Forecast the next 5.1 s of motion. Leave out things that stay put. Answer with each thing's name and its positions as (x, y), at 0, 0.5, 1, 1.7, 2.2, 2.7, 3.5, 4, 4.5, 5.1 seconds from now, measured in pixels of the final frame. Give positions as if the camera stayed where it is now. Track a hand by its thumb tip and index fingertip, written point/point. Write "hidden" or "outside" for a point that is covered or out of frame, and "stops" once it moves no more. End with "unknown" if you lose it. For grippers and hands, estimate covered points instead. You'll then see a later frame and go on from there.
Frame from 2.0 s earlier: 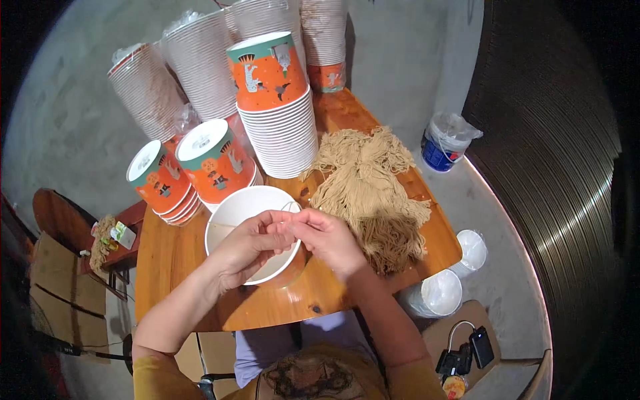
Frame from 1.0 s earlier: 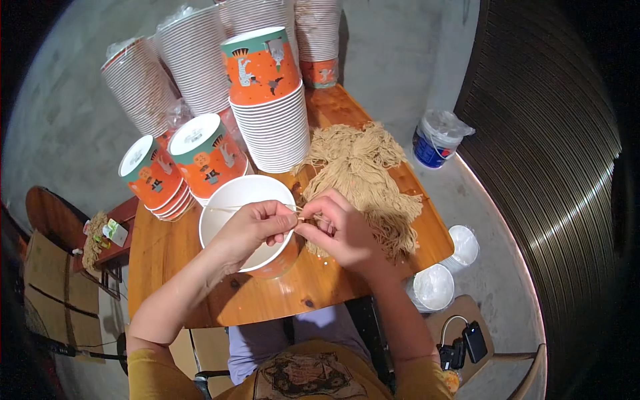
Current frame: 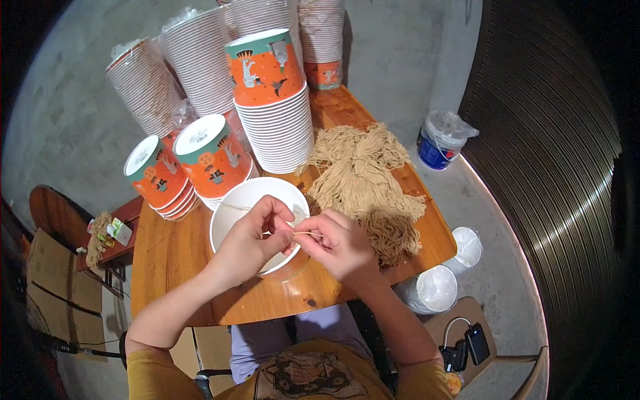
piece of tan twine: (294, 232) (297, 232) (296, 234) (295, 233) (302, 230) (301, 225) (305, 224) (306, 226) (302, 225) (300, 234)
left hand: (293, 236)/(291, 222) (294, 241)/(287, 236) (292, 239)/(286, 233) (293, 236)/(286, 229) (297, 233)/(288, 209) (299, 234)/(290, 208) (299, 239)/(298, 215) (301, 240)/(298, 217) (298, 238)/(298, 215) (291, 238)/(283, 226)
right hand: (303, 239)/(304, 231) (303, 238)/(308, 233) (303, 240)/(308, 236) (303, 238)/(308, 237) (306, 233)/(312, 228) (314, 237)/(309, 229) (314, 235)/(316, 232) (316, 236)/(318, 233) (311, 243)/(315, 229) (309, 245)/(313, 238)

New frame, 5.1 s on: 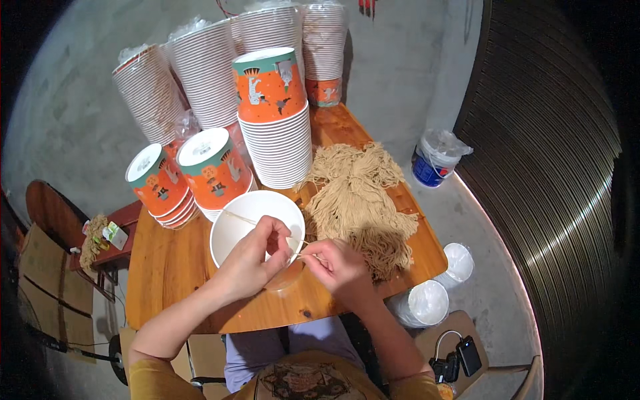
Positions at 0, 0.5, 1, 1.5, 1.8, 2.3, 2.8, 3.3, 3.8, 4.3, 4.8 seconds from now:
orange Halloween paper bucket: (258, 240) (263, 230) (257, 233) (240, 243) (164, 282) (149, 171) (155, 177) stops
orange Halloween paper bucket: (214, 169) (214, 169) (214, 169) (214, 169) (214, 169) (214, 169) (214, 169) (216, 164) (203, 141) (205, 210) (235, 248)
piece of tan twine: (298, 248) (286, 222) (264, 209) (251, 213) hidden hidden hidden hidden hidden hidden hidden
left hand: (290, 251)/(282, 239) (248, 277)/(254, 266) (257, 254)/(254, 257) (233, 271)/(229, 265) (132, 240)/(135, 223) (109, 252)/(111, 243) (173, 237)/(174, 229) (224, 224)/(208, 205) (219, 223)/(206, 201) (211, 270)/(196, 245) (245, 300)/(247, 278)
right hand: (307, 258)/(311, 252) (293, 254)/(293, 248) (262, 234)/(263, 230) (258, 242)/(261, 231) (193, 261)/(201, 256) (172, 177)/(171, 186) (190, 191)/(186, 173) (208, 154)/(210, 148) (198, 139)/(201, 132) (272, 218)/(272, 213) (319, 205)/(319, 203)

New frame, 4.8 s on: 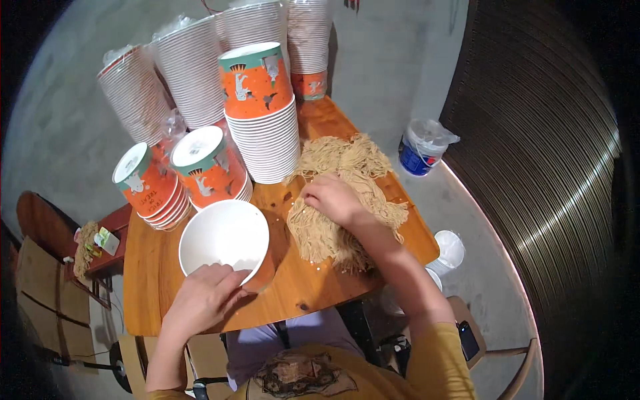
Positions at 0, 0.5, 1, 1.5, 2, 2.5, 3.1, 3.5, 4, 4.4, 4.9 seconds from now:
orange Halloween paper bucket: (228, 245) (225, 244) (225, 247) (223, 245) (223, 245) (223, 246) (218, 245) (217, 242) stops
piece of tan twine: hidden hidden (302, 210) (265, 309) (261, 275) (289, 252) (262, 251) (259, 251) (253, 251) (245, 244) (246, 249)
left hand: (242, 296)/(243, 275) (264, 299)/(264, 276) (256, 314)/(258, 300) (259, 315)/(255, 291) (250, 274)/(248, 261) (242, 286)/(247, 266) (248, 267)/(248, 243) (247, 263)/(247, 241) (246, 250)/(241, 251) (245, 248)/(245, 233) (243, 249)/(247, 246)
right hand: (309, 197)/(309, 196) (302, 202)/(302, 199) (297, 214)/(297, 211) (276, 302)/(274, 300) (271, 277)/(270, 274) (295, 255)/(296, 255) (267, 256)/(269, 254) (263, 255)/(267, 252) (256, 256)/(261, 249) (249, 252)/(252, 246) (248, 254)/(250, 248)

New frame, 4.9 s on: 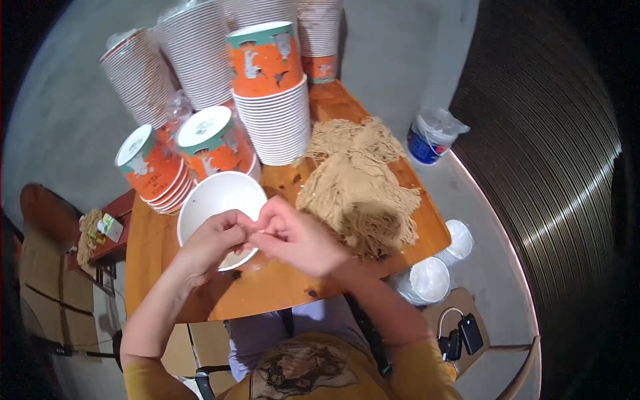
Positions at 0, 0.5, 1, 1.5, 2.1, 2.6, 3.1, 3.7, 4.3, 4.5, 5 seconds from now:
orange Halloween paper bucket: (224, 222) (234, 227) (234, 228) (236, 227) stops
piece of tan twine: (253, 232) (262, 230) (279, 227) (265, 236) (250, 243) (290, 224) (280, 233) (271, 242) (268, 236) (288, 234) (292, 232)
left hand: (250, 233)/(255, 229) (267, 240)/(273, 237) (269, 234)/(276, 233) (270, 235)/(273, 233) (261, 229)/(264, 222) (267, 232)/(271, 225) (272, 239)/(275, 232) (269, 235)/(273, 231) (269, 235)/(271, 231) (264, 232)/(267, 227) (275, 239)/(288, 215)
right hand: (255, 237)/(258, 231) (263, 194)/(252, 197) (288, 244)/(292, 236) (271, 251)/(273, 245) (274, 253)/(266, 243) (294, 235)/(294, 224) (281, 239)/(282, 238) (281, 249)/(277, 239) (280, 255)/(273, 248) (303, 232)/(298, 220) (283, 236)/(288, 231)

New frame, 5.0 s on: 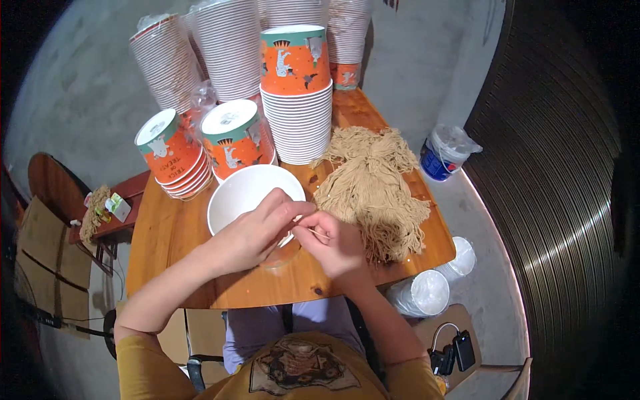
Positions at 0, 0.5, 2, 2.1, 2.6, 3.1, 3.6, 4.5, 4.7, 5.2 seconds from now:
piece of tan twine: (308, 229) (295, 229) (294, 236) (293, 234) (295, 230) (294, 232) (295, 233) (295, 235) (297, 234) (301, 232)
left hand: (291, 233)/(307, 211) (290, 232)/(286, 223) (283, 233)/(279, 225) (283, 232)/(279, 219) (288, 233)/(285, 207) (289, 234)/(287, 207) (289, 234)/(288, 207) (293, 238)/(294, 209) (287, 236)/(291, 218) (286, 236)/(285, 231)

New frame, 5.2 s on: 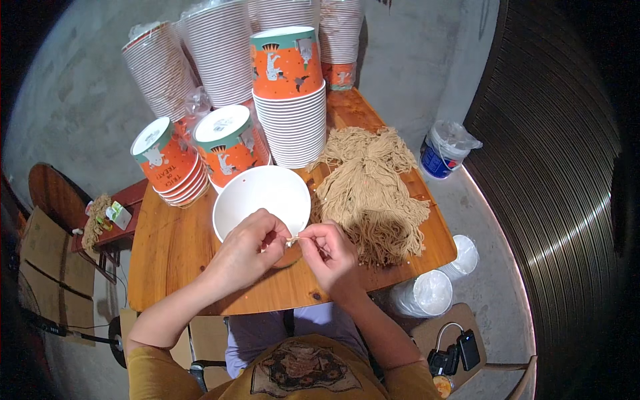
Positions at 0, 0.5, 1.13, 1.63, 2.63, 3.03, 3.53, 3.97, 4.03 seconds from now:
orange Halloween paper bucket: (261, 214) (262, 214) (262, 214) (262, 214) (262, 207) (268, 213) (270, 225) (266, 221) (266, 221)
piece of tan twine: (296, 238) (295, 239) (296, 240) (297, 242) (294, 244) (285, 244) (249, 230) (249, 222) (249, 223)
left hand: (281, 242)/(280, 237) (283, 240)/(280, 238) (283, 239)/(279, 238) (282, 239)/(278, 237) (272, 234)/(270, 223) (247, 262)/(252, 251) (242, 243)/(237, 239) (222, 250)/(220, 240) (220, 254)/(220, 241)
right hand: (303, 239)/(305, 235) (293, 244)/(295, 232) (302, 242)/(305, 237) (307, 245)/(313, 241) (305, 252)/(308, 244) (299, 234)/(301, 227) (256, 223)/(262, 220) (269, 209)/(273, 209) (268, 210)/(271, 209)

